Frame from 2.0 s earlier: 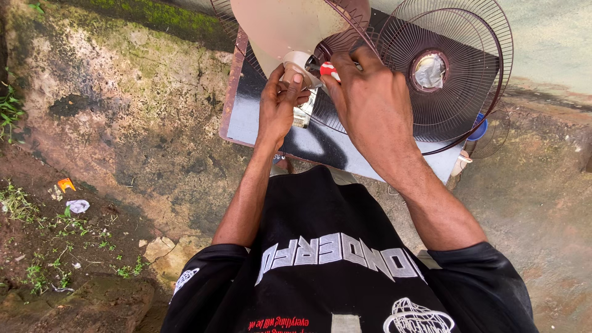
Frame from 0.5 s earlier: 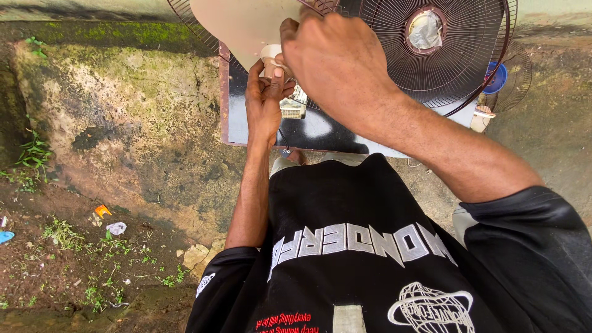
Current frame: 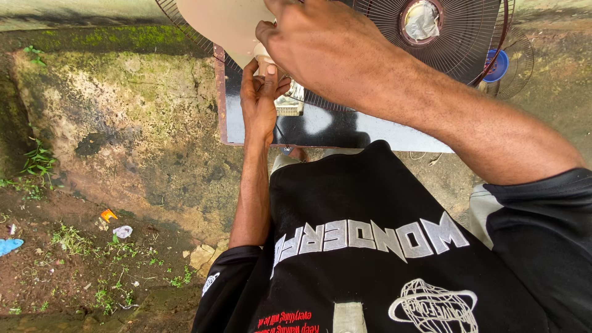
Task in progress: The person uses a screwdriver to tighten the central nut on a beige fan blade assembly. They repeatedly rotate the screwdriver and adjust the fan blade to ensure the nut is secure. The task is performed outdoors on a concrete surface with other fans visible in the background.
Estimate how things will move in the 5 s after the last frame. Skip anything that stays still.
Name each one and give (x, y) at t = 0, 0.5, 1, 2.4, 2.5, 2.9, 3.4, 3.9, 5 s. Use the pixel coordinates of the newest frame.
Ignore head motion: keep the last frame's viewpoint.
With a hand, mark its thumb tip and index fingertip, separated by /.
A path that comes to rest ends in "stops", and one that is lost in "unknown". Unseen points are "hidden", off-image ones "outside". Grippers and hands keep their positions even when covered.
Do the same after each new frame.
beige three-blade fan propeller: (252, 42) (245, 36) (246, 37) (259, 43) (258, 43) (264, 42) (265, 41) (266, 41) (265, 46)
red and white striped screwdriver: hidden hidden hidden (288, 36) (288, 35) (296, 40) (303, 40) (303, 40) (291, 33)
right hand: (290, 43)/(276, 24) (290, 62)/(266, 31) (301, 47)/(286, 19) (301, 63)/(281, 29) (298, 62)/(279, 27) (303, 68)/(285, 35) (318, 65)/(285, 31) (321, 64)/(285, 30) (309, 49)/(290, 17)

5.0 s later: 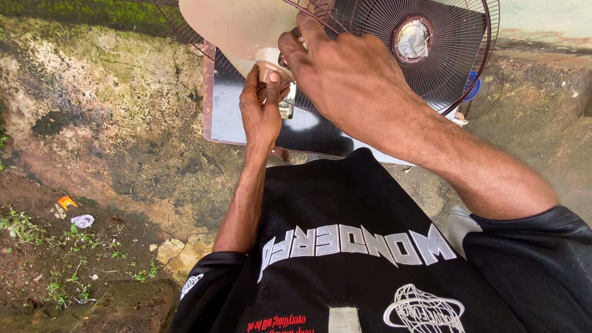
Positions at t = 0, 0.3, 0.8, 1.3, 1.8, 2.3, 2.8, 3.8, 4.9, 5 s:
beige three-blade fan propeller: (265, 50) (265, 48) (268, 47) (285, 54) (295, 56) (290, 65) (292, 70) (276, 82) (282, 120) (280, 120)
red and white striped screwdriver: (300, 44) (283, 51) (295, 61) (468, 64) (443, 72) (414, 77) (420, 74) (412, 84) (310, 113) (307, 109)
maroon fan motor with rear grille: (305, 14) (305, 14) (305, 14) (305, 14) (332, 19) (350, 29) (368, 24) (327, 24) (314, 47) (314, 47)
left hand: (274, 75)/(263, 63) (273, 74)/(266, 63) (277, 74)/(268, 64) (295, 76)/(257, 46) (299, 78)/(268, 51) (299, 82)/(283, 64) (299, 83)/(283, 73) (288, 101)/(273, 92) (271, 137)/(260, 100) (268, 131)/(260, 105)
right hand: (316, 62)/(300, 29) (290, 64)/(303, 22) (295, 76)/(309, 42) (492, 99)/(496, 73) (411, 82)/(426, 79) (392, 95)/(412, 83) (401, 95)/(419, 80) (389, 87)/(410, 91) (295, 129)/(294, 111) (292, 127)/(291, 111)

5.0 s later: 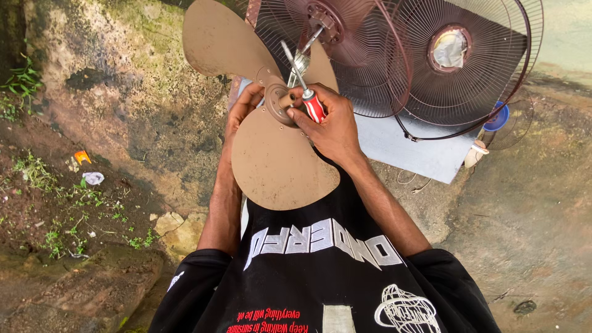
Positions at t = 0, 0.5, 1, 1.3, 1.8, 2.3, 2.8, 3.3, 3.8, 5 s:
beige three-blade fan propeller: (279, 103) (251, 111) (227, 82) (238, 77) (225, 88) (234, 80) (241, 80) (248, 79) (254, 80) (260, 75)
red and white striped screwdriver: (309, 97) (286, 107) (283, 99) (292, 95) (301, 116) (303, 112) (307, 112) (313, 113) (320, 122) (320, 120)
left hand: (265, 111)/(264, 85) (221, 110)/(240, 85) (211, 121)/(220, 84) (225, 110)/(233, 92) (220, 102)/(216, 68) (225, 93)/(231, 74) (232, 93)/(232, 74) (238, 95)/(247, 88) (245, 95)/(252, 93) (251, 89)/(253, 103)
right hand: (290, 113)/(292, 95) (263, 126)/(262, 103) (282, 122)/(266, 76) (297, 111)/(291, 79) (306, 129)/(300, 102) (307, 127)/(304, 99) (312, 128)/(308, 98) (312, 126)/(319, 106) (326, 119)/(319, 120) (317, 127)/(321, 116)

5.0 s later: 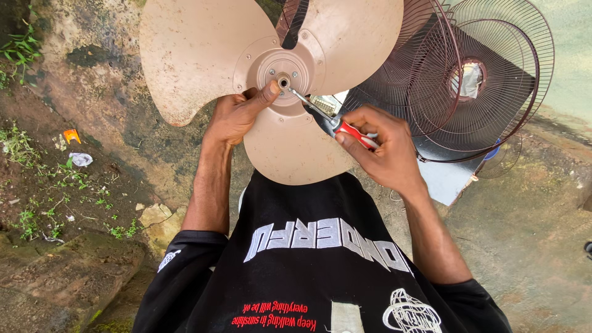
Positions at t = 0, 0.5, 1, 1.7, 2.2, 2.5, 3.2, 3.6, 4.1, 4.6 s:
beige three-blade fan propeller: (282, 79) (284, 76) (278, 78) (239, 74) (225, 79) (232, 75) (213, 59) (215, 56) (224, 47) (243, 51)
red and white striped screwdriver: (341, 128) (337, 131) (338, 126) (353, 106) (362, 87) (331, 99) (260, 99) (260, 97) (280, 108) (302, 132)
left hand: (273, 90)/(269, 105) (275, 88)/(275, 93) (271, 87)/(273, 88) (230, 85)/(236, 76) (209, 79)/(227, 69) (226, 82)/(257, 67) (212, 57)/(228, 42) (210, 55)/(227, 35) (210, 64)/(221, 40) (223, 70)/(239, 49)
right hand: (338, 135)/(342, 124) (343, 131)/(339, 131) (334, 133)/(341, 118) (349, 105)/(341, 117) (365, 91)/(346, 102) (356, 69)/(341, 82) (319, 121)/(321, 114) (312, 119)/(316, 112) (294, 125)/(301, 116) (273, 135)/(278, 112)

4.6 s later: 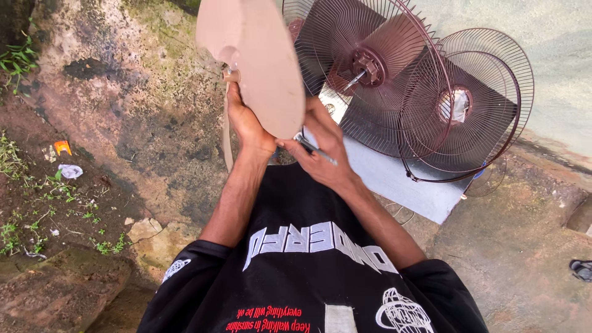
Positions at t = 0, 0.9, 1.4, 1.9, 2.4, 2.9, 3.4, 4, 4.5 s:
beige three-blade fan propeller: (250, 65) (233, 77) (257, 92) (258, 92) (260, 97) (252, 92) (244, 83) (252, 90) (256, 92)
red and white striped screwdriver: (303, 142) (354, 126) (323, 130) (326, 132) (333, 130) (332, 121) (335, 124) (320, 117) (322, 121)
left hand: (230, 81)/(246, 63) (225, 77)/(240, 70) (250, 92)/(258, 85) (254, 92)/(260, 87) (275, 121)/(270, 89) (277, 106)/(254, 64) (231, 93)/(241, 87) (240, 83)/(252, 84) (244, 84)/(251, 79)
right hand: (278, 141)/(284, 121) (347, 139)/(354, 112) (324, 146)/(324, 116) (328, 146)/(326, 118) (328, 144)/(328, 117) (326, 133)/(328, 108) (328, 138)/(334, 108) (321, 128)/(319, 102) (326, 135)/(324, 110)

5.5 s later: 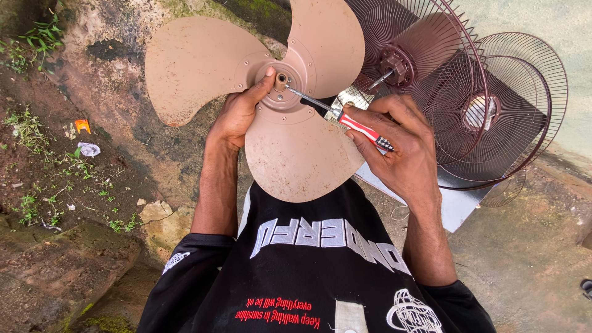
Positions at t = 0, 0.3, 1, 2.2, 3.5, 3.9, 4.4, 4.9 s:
beige three-blade fan propeller: (279, 83) (280, 87) (295, 87) (294, 86) (274, 88) (278, 87) stops
red and white striped screwdriver: (346, 119) (348, 122) (350, 138) (345, 142) (345, 117) (348, 116) (351, 120) (349, 128)
left hand: (269, 74)/(275, 71) (271, 75)/(278, 73) (289, 83)/(289, 81) (282, 79)/(296, 74) (264, 80)/(274, 75) (269, 79)/(275, 73) (275, 79)/(280, 71) (275, 81)/(279, 72)
right hand: (348, 134)/(350, 110) (352, 132)/(354, 110) (359, 141)/(356, 140) (357, 142)/(351, 143) (353, 134)/(366, 126) (361, 128)/(366, 117) (366, 132)/(370, 122) (362, 135)/(366, 131)

